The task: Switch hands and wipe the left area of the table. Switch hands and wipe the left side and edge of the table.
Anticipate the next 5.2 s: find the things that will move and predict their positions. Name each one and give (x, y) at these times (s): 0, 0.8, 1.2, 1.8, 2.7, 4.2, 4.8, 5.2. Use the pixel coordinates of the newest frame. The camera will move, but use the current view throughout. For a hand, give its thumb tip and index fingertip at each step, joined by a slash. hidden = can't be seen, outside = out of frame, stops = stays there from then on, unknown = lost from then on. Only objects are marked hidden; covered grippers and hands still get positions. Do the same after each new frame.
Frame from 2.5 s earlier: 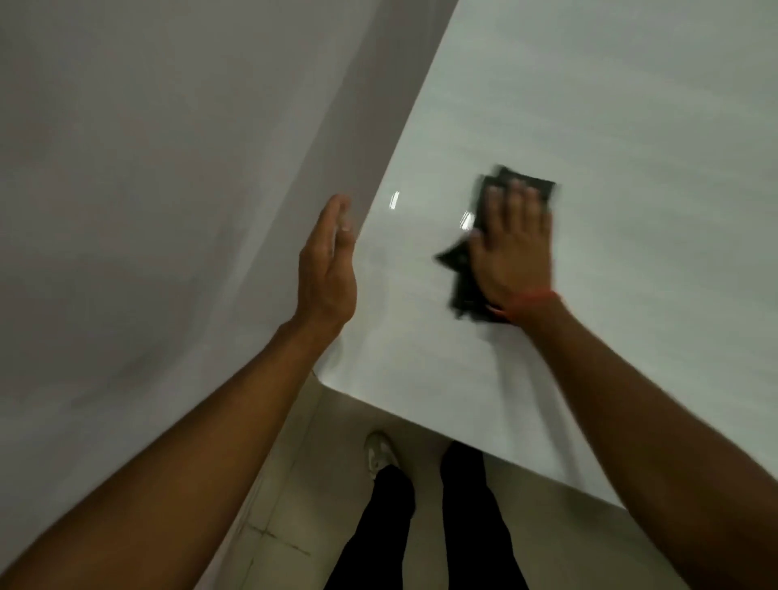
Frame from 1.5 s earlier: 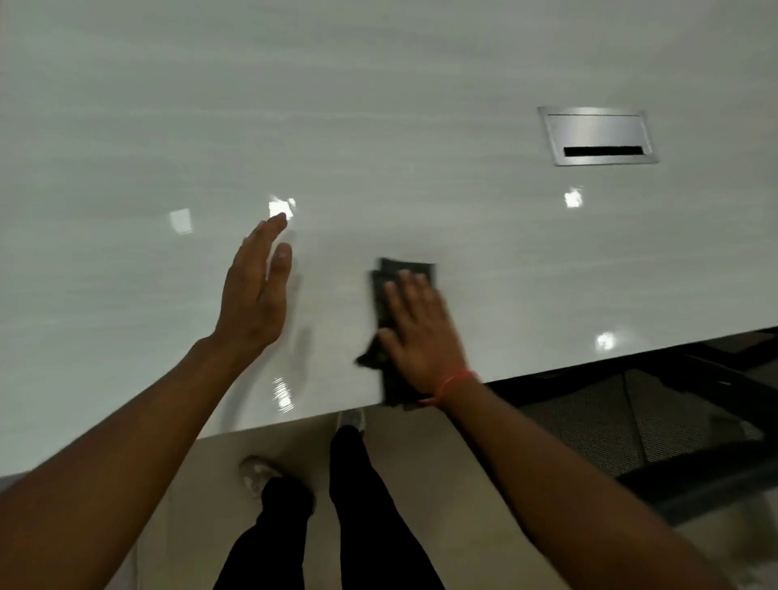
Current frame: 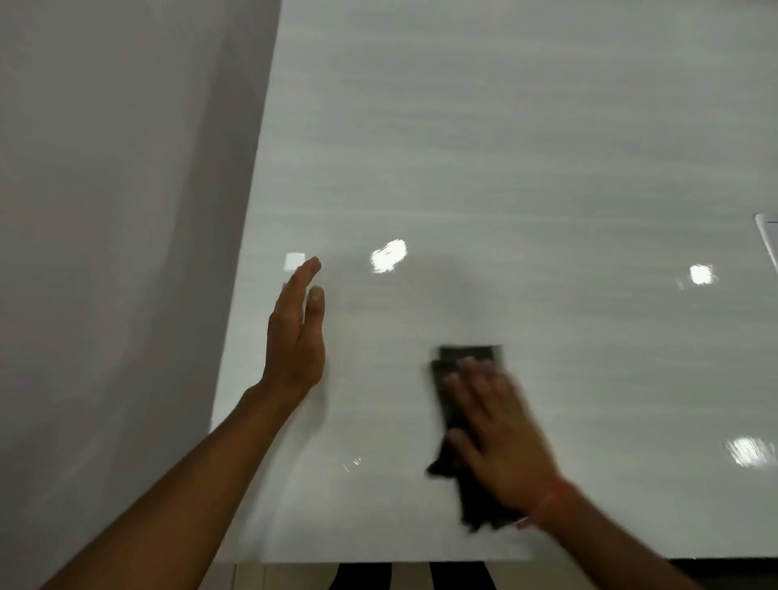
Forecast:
dark cleaning rag: (472, 435) (468, 229) (346, 419) (263, 394) (279, 487) (606, 487) (711, 498) outside
left hand: (308, 284)/(313, 258) (268, 229)/(273, 210) (243, 242)/(252, 220) (204, 310)/(208, 282) (309, 443)/(261, 408) (637, 477)/(608, 427) (740, 492)/(707, 440) outside
right hand: (451, 428)/(453, 377) (447, 211)/(469, 188) (326, 416)/(326, 364) (234, 395)/(231, 344) (590, 360)/(605, 335) outside outside outside

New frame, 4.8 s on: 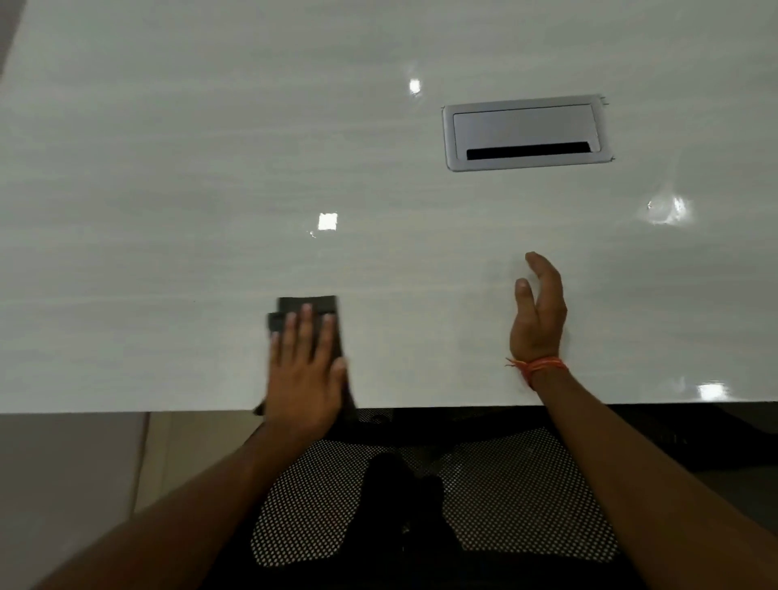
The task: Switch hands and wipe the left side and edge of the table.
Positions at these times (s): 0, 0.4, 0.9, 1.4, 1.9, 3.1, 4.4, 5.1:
dark cleaning rag: (306, 362) (484, 318) (478, 355) (694, 316) (664, 206) outside outside outside
left hand: (340, 358)/(325, 316) (516, 304)/(496, 265) (501, 339)/(474, 301) (645, 262)/(624, 235) (552, 216)/(539, 193) (725, 235)/(702, 210) outside outside
right hand: (520, 280)/(525, 258) (539, 273)/(538, 251) (687, 278)/(680, 251) (642, 306)/(640, 271) (632, 196)/(645, 168) outside outside outside

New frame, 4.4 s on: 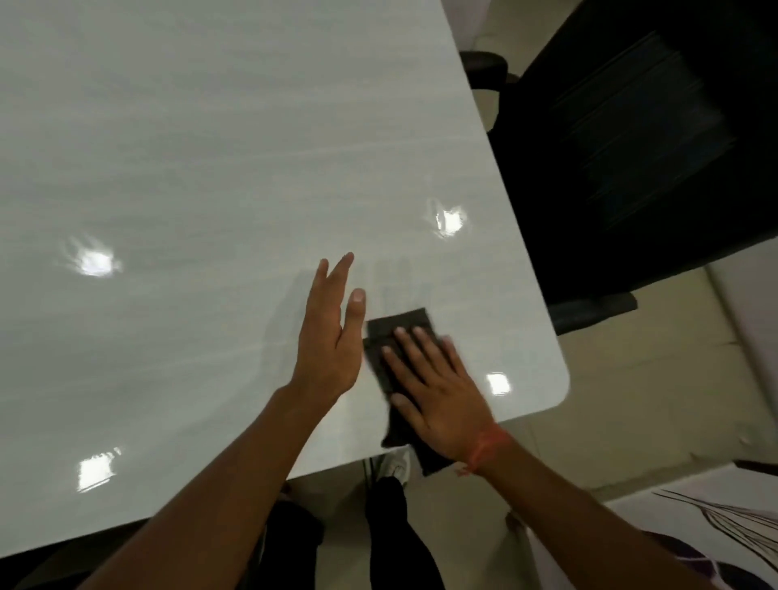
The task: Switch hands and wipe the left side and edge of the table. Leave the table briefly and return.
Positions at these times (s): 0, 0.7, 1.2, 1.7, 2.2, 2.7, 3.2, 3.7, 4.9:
dark cleaning rag: (408, 389) (475, 367) (367, 172) (431, 129) (291, 332) (312, 192) (415, 114) (402, 68) (402, 68)
left hand: (357, 290)/(350, 257) (371, 263)/(361, 236) (323, 168)/(310, 152) (265, 169)/(252, 155) (169, 216)/(152, 199) (247, 240)/(233, 224) (344, 116)/(327, 99) (378, 35)/(351, 6) unknown
right hand: (398, 391)/(393, 345) (460, 364)/(461, 320) (350, 163)/(353, 136) (409, 117)/(419, 96) (272, 351)/(241, 323) (291, 188)/(290, 158) (396, 100)/(396, 72) (414, 33)/(426, 2) unknown

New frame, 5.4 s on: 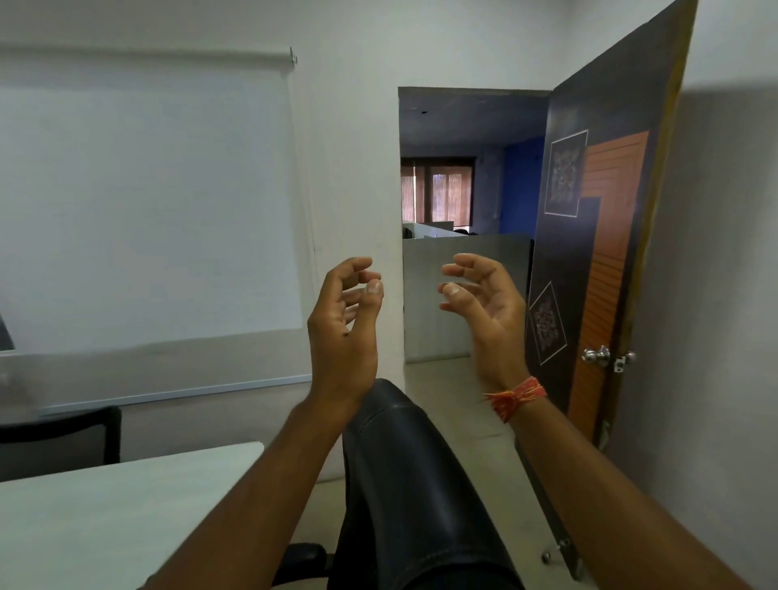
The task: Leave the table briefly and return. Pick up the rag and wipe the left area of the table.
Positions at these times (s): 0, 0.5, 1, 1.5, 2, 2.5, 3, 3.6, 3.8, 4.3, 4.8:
left hand: (374, 279)/(367, 259) (473, 247)/(460, 236) (412, 239)/(405, 230) (342, 230)/(338, 225) (268, 261)/(265, 257) (178, 345)/(172, 340) (135, 545)/(116, 574) outside (53, 566)/outside outside (25, 578)/outside
right hand: (450, 282)/(453, 260) (525, 249)/(512, 238) (462, 231)/(453, 221) (383, 225)/(377, 219) (289, 250)/(281, 246) (199, 329)/(186, 330) (142, 468)/(130, 475) (74, 546)/(64, 554) (71, 493)/(62, 505) (43, 513)/(21, 528) (43, 491)/(21, 496)

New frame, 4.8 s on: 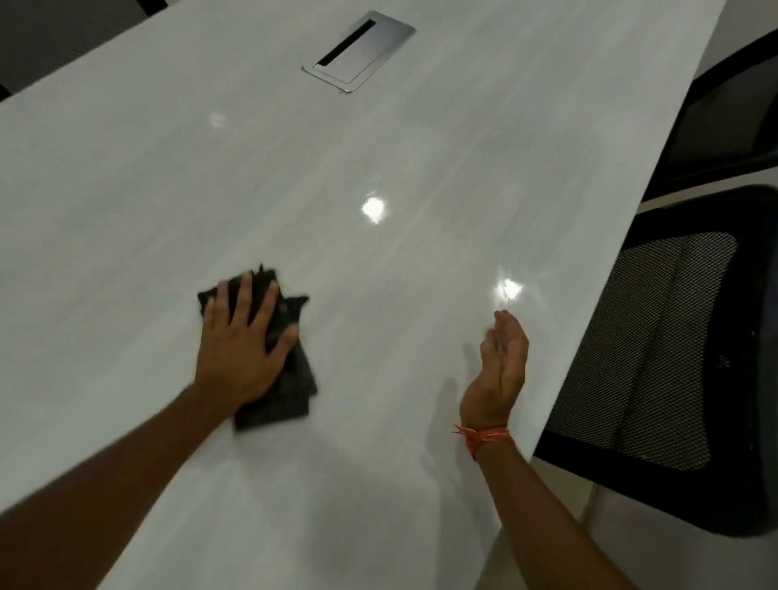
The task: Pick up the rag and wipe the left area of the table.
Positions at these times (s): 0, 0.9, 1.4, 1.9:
dark cleaning rag: (258, 348) (585, 273) (510, 399) outside
left hand: (294, 326)/(273, 289) (451, 300)/(448, 271) (330, 395)/(332, 359) (73, 544)/(83, 488)
right hand: (487, 345)/(495, 314) (569, 247)/(591, 228) (490, 364)/(513, 332) outside

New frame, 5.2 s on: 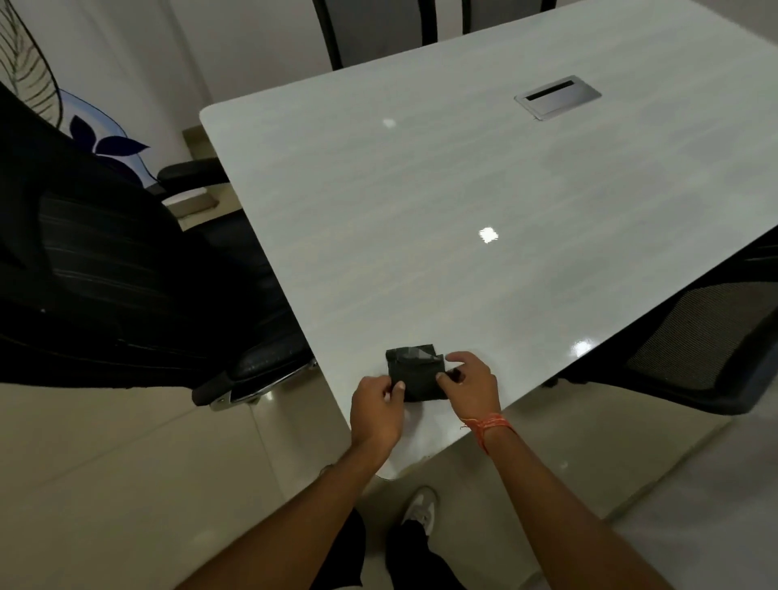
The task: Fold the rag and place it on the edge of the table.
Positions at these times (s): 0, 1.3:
dark cleaning rag: (417, 372) (419, 404)
left hand: (396, 380)/(396, 385) (369, 283)/(375, 285)
right hand: (442, 376)/(446, 362) (425, 270)/(439, 257)

